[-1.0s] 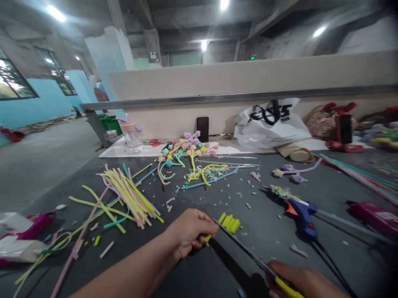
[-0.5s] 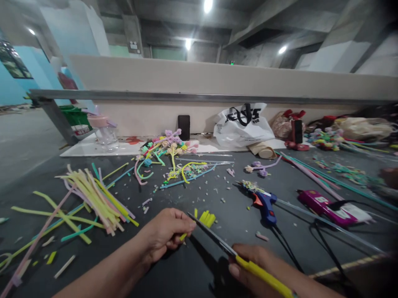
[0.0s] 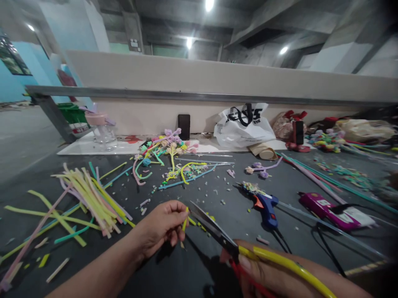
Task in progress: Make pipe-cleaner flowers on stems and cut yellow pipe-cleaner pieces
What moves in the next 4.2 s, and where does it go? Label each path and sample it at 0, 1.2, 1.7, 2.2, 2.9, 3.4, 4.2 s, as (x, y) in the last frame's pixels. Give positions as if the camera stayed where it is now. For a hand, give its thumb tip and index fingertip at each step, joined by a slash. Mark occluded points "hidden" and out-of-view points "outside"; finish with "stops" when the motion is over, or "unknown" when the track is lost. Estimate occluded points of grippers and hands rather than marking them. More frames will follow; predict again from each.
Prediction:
scissors with yellow and red handles: hidden (208, 204) (210, 216) (212, 228) (210, 229) (208, 226) (205, 189)
short yellow pipe-cleaner piece: (185, 223) (188, 210) (185, 201) (185, 204) (187, 204) (186, 203) (165, 189)
left hand: (191, 214)/(188, 218) (188, 204)/(190, 212) (185, 203)/(181, 208) (185, 204)/(183, 212) (187, 209)/(185, 213) (185, 208)/(183, 213) (168, 191)/(166, 190)

